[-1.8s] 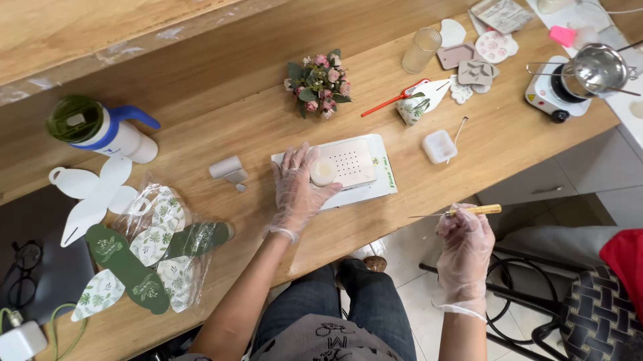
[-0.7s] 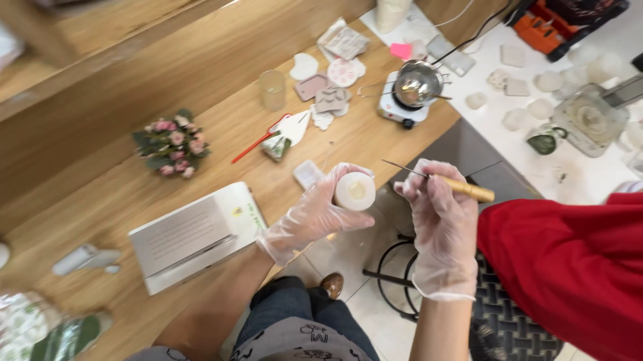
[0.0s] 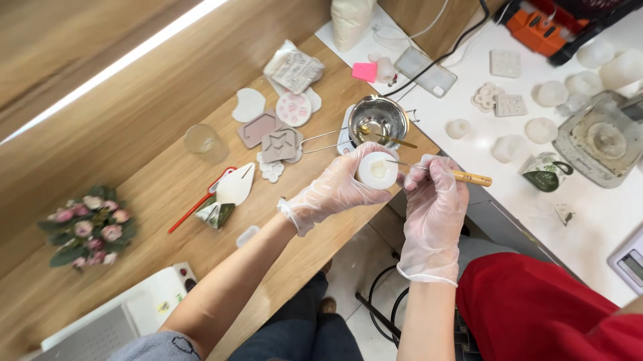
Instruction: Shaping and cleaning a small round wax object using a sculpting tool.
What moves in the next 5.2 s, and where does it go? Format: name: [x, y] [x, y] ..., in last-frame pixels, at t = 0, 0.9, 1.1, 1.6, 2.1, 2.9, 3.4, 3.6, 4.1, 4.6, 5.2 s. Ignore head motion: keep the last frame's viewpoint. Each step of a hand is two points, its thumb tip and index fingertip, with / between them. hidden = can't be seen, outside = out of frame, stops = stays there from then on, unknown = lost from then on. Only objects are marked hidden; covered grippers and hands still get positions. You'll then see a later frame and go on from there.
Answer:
round white silicone mold with wax: [378, 170] [380, 156] stops
wooden-handled needle sculpting tool: [449, 173] [436, 153] [437, 151] [435, 152] [434, 153] [430, 147] [429, 147] [429, 145] [426, 143] stops
left hand: [399, 203]/[396, 159] [395, 178]/[395, 146] [394, 176]/[392, 145] [392, 176]/[385, 145] [395, 177]/[384, 145] [390, 181]/[385, 148] stops
right hand: [438, 163]/[431, 165] [429, 146]/[424, 149] [428, 144]/[425, 147] [425, 145]/[423, 146] [425, 145]/[423, 148] [420, 140]/[419, 145] [421, 140]/[419, 145] [420, 139]/[419, 144] stops

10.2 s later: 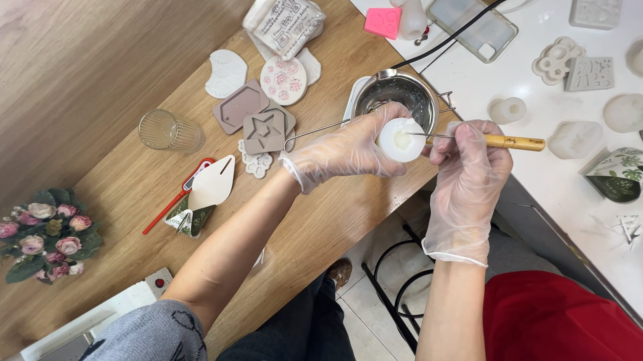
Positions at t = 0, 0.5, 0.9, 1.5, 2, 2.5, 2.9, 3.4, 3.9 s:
wooden-handled needle sculpting tool: [482, 140] [482, 138] [483, 137] [482, 135] [487, 141] [463, 144] [467, 146] [463, 142] [470, 143]
right hand: [468, 125]/[465, 134] [467, 123]/[463, 132] [470, 121]/[466, 131] [471, 122]/[464, 129] [475, 126]/[471, 129] [447, 137]/[453, 133] [453, 139]/[458, 135] [451, 133]/[456, 131] [454, 134]/[460, 132]

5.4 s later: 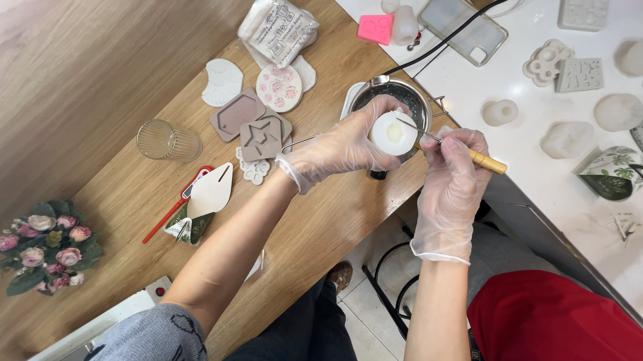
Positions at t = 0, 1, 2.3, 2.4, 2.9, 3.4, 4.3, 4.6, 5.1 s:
round white silicone mold with wax: [394, 133] [377, 118] [374, 124] [374, 124] [375, 125] [368, 129] [370, 128] [371, 130] [371, 124]
wooden-handled needle sculpting tool: [460, 149] [438, 178] [416, 156] [419, 153] [421, 158] [443, 142] [441, 151] [439, 144] [463, 141]
left hand: [398, 167]/[405, 115] [394, 155]/[387, 100] [388, 162]/[390, 95] [387, 162]/[389, 95] [383, 162]/[389, 96] [372, 164]/[392, 105] [368, 160]/[380, 104] [367, 163]/[378, 105] [373, 161]/[381, 112]
right hand: [447, 137]/[454, 139] [425, 169]/[424, 157] [408, 153]/[413, 144] [411, 151]/[416, 142] [411, 155]/[415, 146] [440, 138]/[438, 130] [431, 146]/[434, 137] [424, 141]/[426, 129] [452, 135]/[456, 129]

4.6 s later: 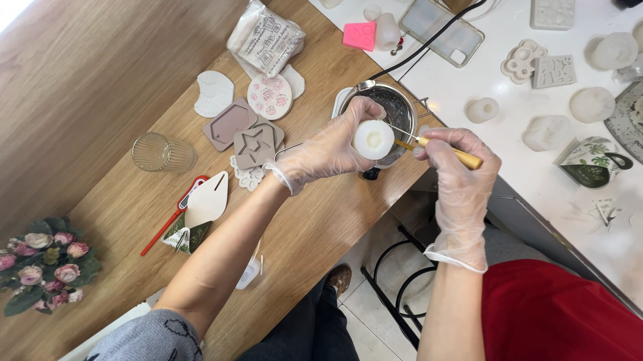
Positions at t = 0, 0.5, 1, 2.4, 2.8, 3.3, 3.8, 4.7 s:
round white silicone mold with wax: [374, 139] [374, 133] [375, 141] [384, 141] [380, 131] [346, 117] [341, 118] [344, 133]
wooden-handled needle sculpting tool: [439, 147] [461, 143] [448, 133] [445, 129] [471, 135] [412, 168] [418, 140] [449, 134]
left hand: [372, 170]/[378, 115] [378, 167]/[382, 121] [368, 172]/[393, 128] [380, 175]/[402, 130] [386, 167]/[392, 115] [367, 151]/[359, 105] [364, 155]/[354, 109] [363, 164]/[358, 119]
right hand: [425, 145]/[425, 135] [451, 138]/[454, 132] [452, 125]/[452, 128] [450, 119]/[447, 125] [483, 124]/[469, 126] [407, 171]/[408, 160] [413, 144]/[417, 137] [447, 135]/[452, 130]

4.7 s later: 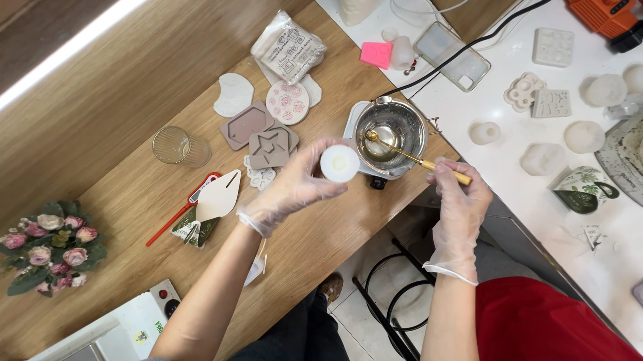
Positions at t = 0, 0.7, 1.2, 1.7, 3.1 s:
round white silicone mold with wax: [340, 163] [337, 219] [341, 216] hidden hidden
wooden-handled needle sculpting tool: [437, 168] [430, 173] [436, 181] [468, 186] [255, 274]
left hand: [358, 194]/[353, 151] [341, 232]/[340, 205] [343, 216]/[333, 194] [448, 164]/[444, 130] [170, 290]/[200, 271]
right hand: [435, 169]/[440, 164] [428, 178]/[431, 165] [439, 190]/[443, 179] [489, 205]/[486, 193] [292, 284]/[282, 277]

